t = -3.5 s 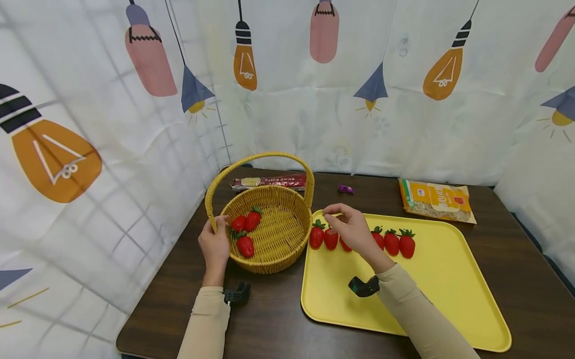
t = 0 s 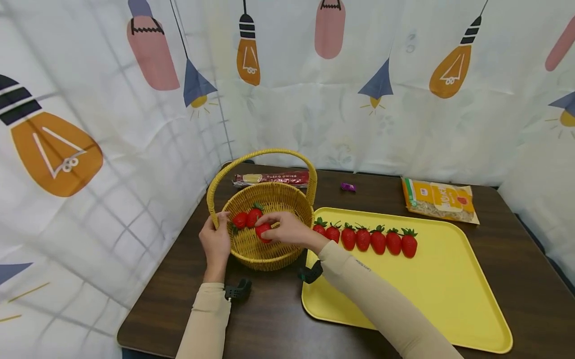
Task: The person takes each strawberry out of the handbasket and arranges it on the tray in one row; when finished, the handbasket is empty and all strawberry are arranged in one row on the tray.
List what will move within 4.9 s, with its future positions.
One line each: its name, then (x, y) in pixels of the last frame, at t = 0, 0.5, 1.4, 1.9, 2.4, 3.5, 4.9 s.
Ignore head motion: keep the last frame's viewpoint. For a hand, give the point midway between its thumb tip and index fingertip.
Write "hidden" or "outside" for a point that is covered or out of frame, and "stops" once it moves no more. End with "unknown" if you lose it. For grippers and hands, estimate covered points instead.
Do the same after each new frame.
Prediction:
red strawberry: (263, 230) (292, 228) (371, 229) (406, 233) (427, 234) (425, 247) hidden
right hand: (249, 234) (281, 227) (365, 228) (401, 229) (421, 231) (421, 243) (390, 223)

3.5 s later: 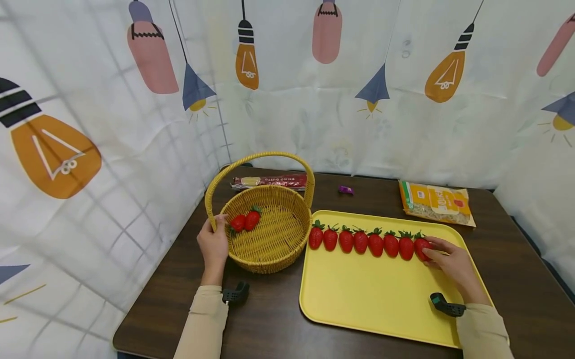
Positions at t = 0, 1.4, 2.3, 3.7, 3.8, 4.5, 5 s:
red strawberry: (252, 219) (252, 219) (252, 219) (252, 219) (252, 219) (249, 225) (253, 234)
right hand: (418, 245) (387, 225) (286, 216) (243, 213) (243, 213) (237, 223) (238, 234)

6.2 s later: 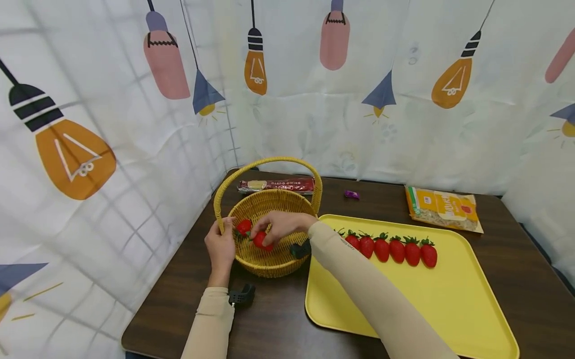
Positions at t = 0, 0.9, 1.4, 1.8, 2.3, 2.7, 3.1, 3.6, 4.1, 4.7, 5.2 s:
red strawberry: (262, 240) (310, 230) (346, 237) (383, 243) (420, 245) (441, 244) (452, 249) (447, 255) stops
right hand: (247, 244) (298, 230) (335, 235) (376, 239) (415, 239) (434, 241) (444, 245) (445, 251) (445, 252) (446, 252) (449, 239)

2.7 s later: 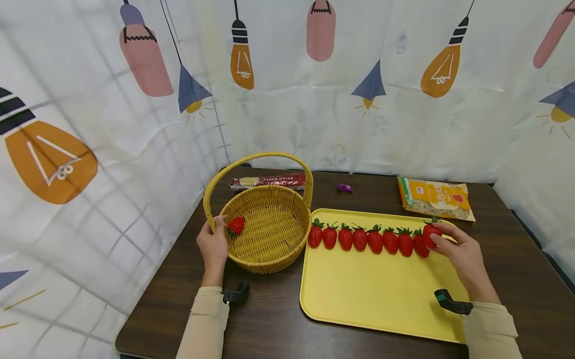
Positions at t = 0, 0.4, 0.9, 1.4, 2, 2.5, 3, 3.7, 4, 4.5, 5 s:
red strawberry: (432, 234) (443, 239) (439, 245) stops
right hand: (426, 232) (436, 235) (437, 241) (438, 243) (438, 243) (441, 229) (392, 218) (316, 220) (295, 220) (261, 226) (241, 221)

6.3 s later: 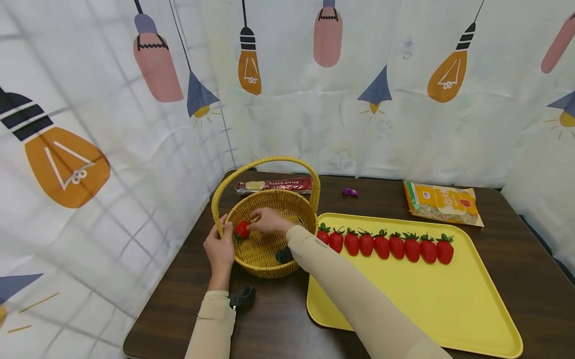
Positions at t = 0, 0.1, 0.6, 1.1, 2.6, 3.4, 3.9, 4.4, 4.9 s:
red strawberry: (243, 230) (243, 230) (242, 233) (240, 247) (266, 229) (315, 223) (344, 228) (379, 235) (411, 239)
right hand: (237, 225) (234, 226) (229, 233) (227, 247) (249, 230) (302, 221) (331, 229) (370, 233) (403, 236)

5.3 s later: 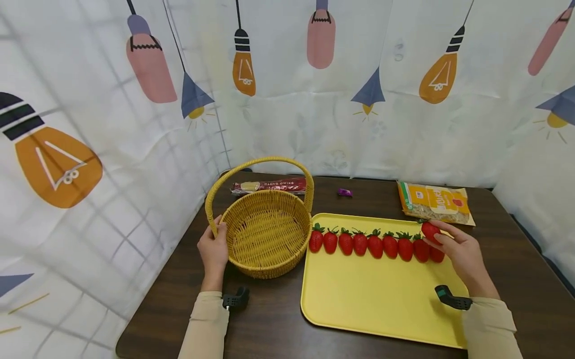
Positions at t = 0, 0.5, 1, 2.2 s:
red strawberry: (430, 230) (460, 236) (459, 246) (455, 252)
right hand: (426, 228) (458, 230) (453, 241) (454, 246)

